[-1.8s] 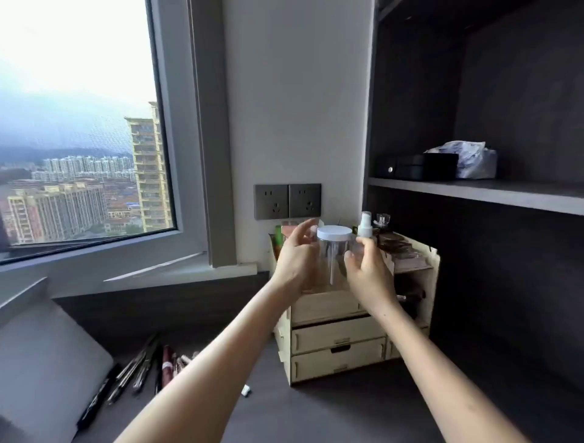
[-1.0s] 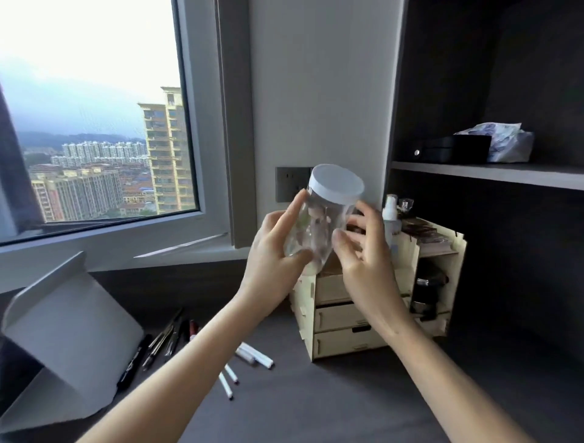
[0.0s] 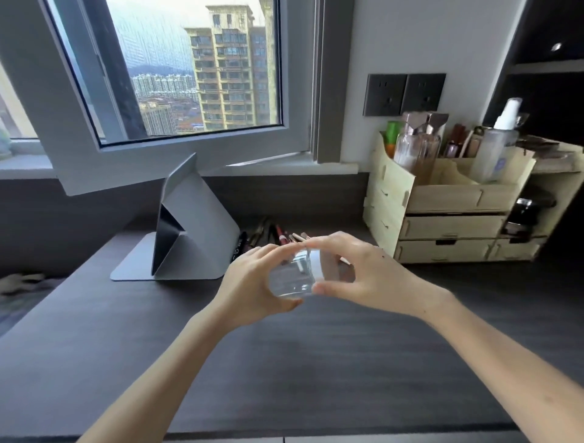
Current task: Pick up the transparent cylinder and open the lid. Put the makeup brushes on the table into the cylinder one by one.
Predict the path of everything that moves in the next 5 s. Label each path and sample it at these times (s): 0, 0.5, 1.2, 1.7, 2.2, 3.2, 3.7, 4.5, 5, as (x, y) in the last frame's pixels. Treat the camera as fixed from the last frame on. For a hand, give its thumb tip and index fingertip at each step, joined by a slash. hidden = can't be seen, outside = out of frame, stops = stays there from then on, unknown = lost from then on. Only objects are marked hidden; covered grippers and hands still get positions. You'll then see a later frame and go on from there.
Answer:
transparent cylinder jar: (290, 274) (242, 249) (244, 254) (256, 253) (251, 250) (232, 245) (234, 244) (220, 244) (234, 247)
white round lid: (320, 270) (363, 283) (345, 276) stops
beige makeup pen: hidden (312, 244) (299, 221) (253, 223) (247, 252) (233, 244) (225, 247) (213, 250) (204, 249)
red makeup tube: (282, 237) (282, 237) (282, 237) (282, 237) (282, 237) (292, 195) (245, 245) (214, 249) (238, 245)
slim black eyeliner pen: (273, 235) (273, 235) (273, 235) (273, 235) (273, 235) (273, 235) (273, 235) (295, 199) (253, 207)
left hand: (303, 299)/(306, 242) (264, 242)/(237, 225) (270, 260)/(238, 233) (274, 266)/(252, 234) (270, 263)/(249, 230) (254, 253)/(229, 229) (257, 258)/(231, 227) (240, 248)/(218, 230) (258, 257)/(234, 224)
right hand: (309, 283)/(298, 237) (360, 298)/(372, 282) (309, 228)/(319, 238) (257, 221)/(267, 231) (280, 188)/(254, 223) (282, 199)/(285, 202) (240, 202)/(237, 219) (280, 217)/(281, 211) (243, 220)/(235, 220)

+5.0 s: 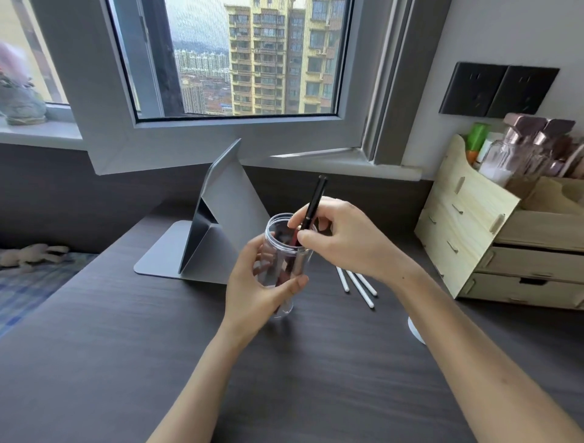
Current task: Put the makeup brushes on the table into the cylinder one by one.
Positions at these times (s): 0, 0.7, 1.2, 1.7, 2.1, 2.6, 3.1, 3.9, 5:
transparent cylinder jar: (284, 263) (233, 250) (252, 257) (299, 267) (300, 270) (260, 248) (262, 247) (284, 260) (271, 252)
beige makeup pen: (255, 268) (238, 266) (251, 269) hidden hidden hidden hidden hidden hidden
red makeup tube: (288, 260) (235, 259) (251, 276) (304, 271) (302, 281) (273, 247) (273, 246) hidden (282, 244)
slim black eyeliner pen: (309, 215) (230, 254) (242, 266) (294, 281) (289, 283) (261, 265) (259, 264) hidden hidden
thick black mascara tube: hidden (278, 240) (304, 301) (370, 241) (324, 254) (262, 256) (262, 257) hidden hidden
silver makeup pen: (302, 233) (302, 233) (302, 233) (302, 233) (302, 233) (302, 233) (325, 223) (299, 285) (269, 273)
gold makeup pen with clear cap: (302, 242) (302, 242) (302, 242) (302, 242) (302, 242) (302, 242) (302, 242) hidden (352, 184)
left hand: (312, 279)/(287, 234) (249, 242)/(230, 235) (271, 253)/(249, 241) (312, 289)/(289, 237) (317, 295)/(294, 240) (285, 266)/(247, 228) (284, 268)/(251, 233) (302, 283)/(275, 234) (297, 276)/(263, 234)
right hand: (299, 231)/(288, 230) (289, 259)/(272, 253) (312, 294)/(303, 299) (359, 238)/(353, 240) (305, 256)/(328, 242) (316, 254)/(325, 254) (329, 240)/(326, 250) (314, 250)/(296, 250) (348, 218)/(341, 218)

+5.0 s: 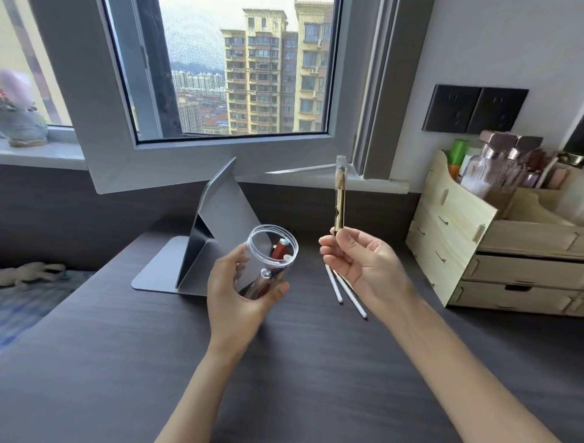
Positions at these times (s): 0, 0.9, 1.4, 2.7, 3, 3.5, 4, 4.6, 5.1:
transparent cylinder jar: (265, 264) (278, 276) (283, 273) (287, 279) (264, 269) (249, 268) (259, 270) (307, 294) (271, 276)
red makeup tube: (275, 257) hidden hidden (300, 277) (276, 253) (259, 249) (272, 250) (317, 294) (283, 259)
silver makeup pen: (261, 282) (271, 289) (277, 293) (282, 296) (259, 282) (244, 276) (252, 280) (298, 316) (267, 288)
gold makeup pen with clear cap: (339, 199) (307, 232) (283, 277) hidden hidden hidden hidden hidden hidden
thin dark eyebrow pencil: hidden hidden hidden hidden hidden hidden (345, 221) (328, 269) hidden
short white makeup brush: (334, 283) (334, 283) (334, 283) (310, 263) hidden hidden hidden hidden hidden
left hand: (290, 287)/(257, 247) (304, 300)/(280, 252) (302, 298)/(274, 254) (308, 304)/(286, 253) (292, 288)/(260, 250) (278, 275)/(242, 246) (286, 283)/(252, 248) (322, 321)/(303, 264) (296, 292)/(262, 256)
right hand: (337, 231)/(330, 231) (290, 258)/(290, 248) (301, 255)/(295, 251) (295, 250)/(299, 259) (318, 221)/(307, 231) (280, 251)/(277, 247) (342, 204)/(334, 202) (312, 263)/(326, 254) (349, 269)/(354, 272)

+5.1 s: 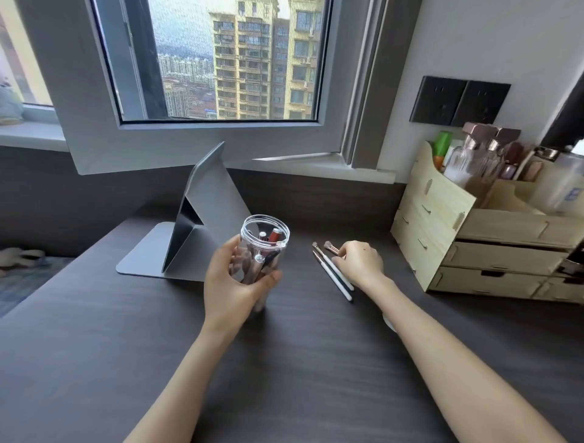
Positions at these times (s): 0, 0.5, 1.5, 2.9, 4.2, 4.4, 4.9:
transparent cylinder jar: (258, 260) (257, 260) (284, 266) (277, 264) (281, 270) (282, 268) (277, 260)
red makeup tube: (271, 243) (271, 242) (296, 258) hidden hidden hidden (290, 258)
medium white makeup brush: (335, 269) (341, 205) (298, 262) hidden hidden hidden hidden
thick white makeup brush: (334, 249) (334, 249) (334, 249) (334, 249) (311, 233) (306, 241) (282, 250)
left hand: (283, 275)/(250, 240) (279, 275)/(250, 242) (298, 292)/(277, 240) (297, 290)/(276, 239) (300, 295)/(281, 241) (297, 294)/(280, 241) (295, 289)/(274, 238)
right hand: (335, 256)/(340, 259) (342, 203)/(339, 209) (350, 237)/(347, 245) (290, 226)/(285, 235) (298, 236)/(302, 234) (292, 244)/(285, 245) (322, 215)/(305, 194)

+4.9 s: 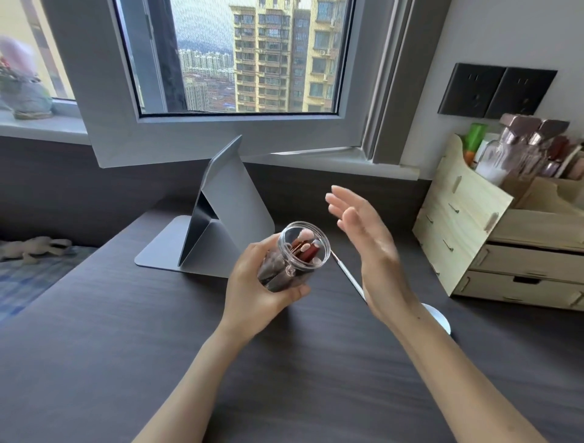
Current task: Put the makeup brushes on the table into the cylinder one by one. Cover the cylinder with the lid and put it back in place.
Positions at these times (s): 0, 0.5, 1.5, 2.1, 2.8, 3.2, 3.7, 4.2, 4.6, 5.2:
transparent cylinder jar: (292, 258) (292, 267) (292, 261) (289, 262) (296, 279) (317, 289) (331, 301) (330, 303) (329, 302) (331, 312)
white round lid: (437, 319) (437, 319) (437, 319) (437, 319) (411, 319) (401, 232) (345, 246) (339, 255) (336, 255) (332, 256)
red makeup tube: (306, 257) (305, 264) (307, 261) (301, 281) (295, 304) (311, 315) (316, 320) (320, 326) (319, 326) (376, 297)
long thin white makeup brush: (348, 275) (342, 263) (328, 233) hidden hidden hidden hidden hidden hidden hidden
thick white makeup brush: (297, 248) hidden hidden hidden (292, 251) (313, 255) hidden hidden hidden hidden
left hand: (310, 289)/(290, 236) (310, 296)/(297, 240) (311, 291)/(295, 237) (310, 292)/(294, 243) (317, 287)/(297, 254) (340, 300)/(319, 259) (352, 315)/(338, 269) (348, 314)/(330, 273) (349, 314)/(332, 267) (349, 319)/(336, 284)
right hand: (342, 213)/(324, 190) (305, 227)/(303, 200) (323, 236)/(321, 235) (300, 230)/(297, 195) (393, 329)/(389, 288) (398, 232)/(404, 213) (349, 266)/(354, 243) (314, 284)/(327, 213) (340, 235)/(324, 182) (306, 259)/(323, 237)

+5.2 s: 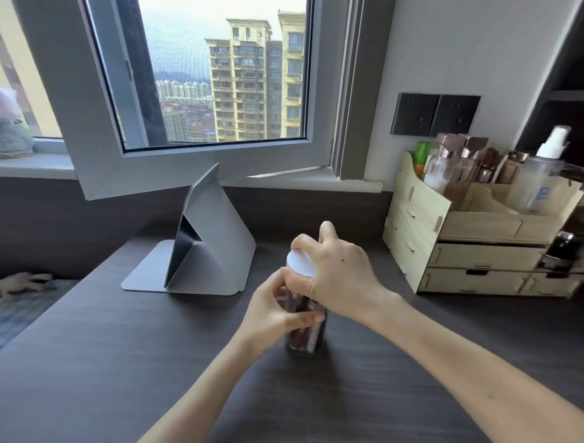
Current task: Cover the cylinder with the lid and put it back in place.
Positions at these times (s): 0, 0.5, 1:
transparent cylinder jar: (306, 312) (409, 235) (522, 165)
white round lid: (304, 263) (432, 187) (545, 134)
red makeup tube: (341, 294) (385, 260) hidden
left hand: (321, 318)/(308, 288) (414, 247)/(389, 199) (480, 182)/(498, 144)
right hand: (279, 266)/(294, 247) (405, 204)/(428, 171) (511, 155)/(576, 109)

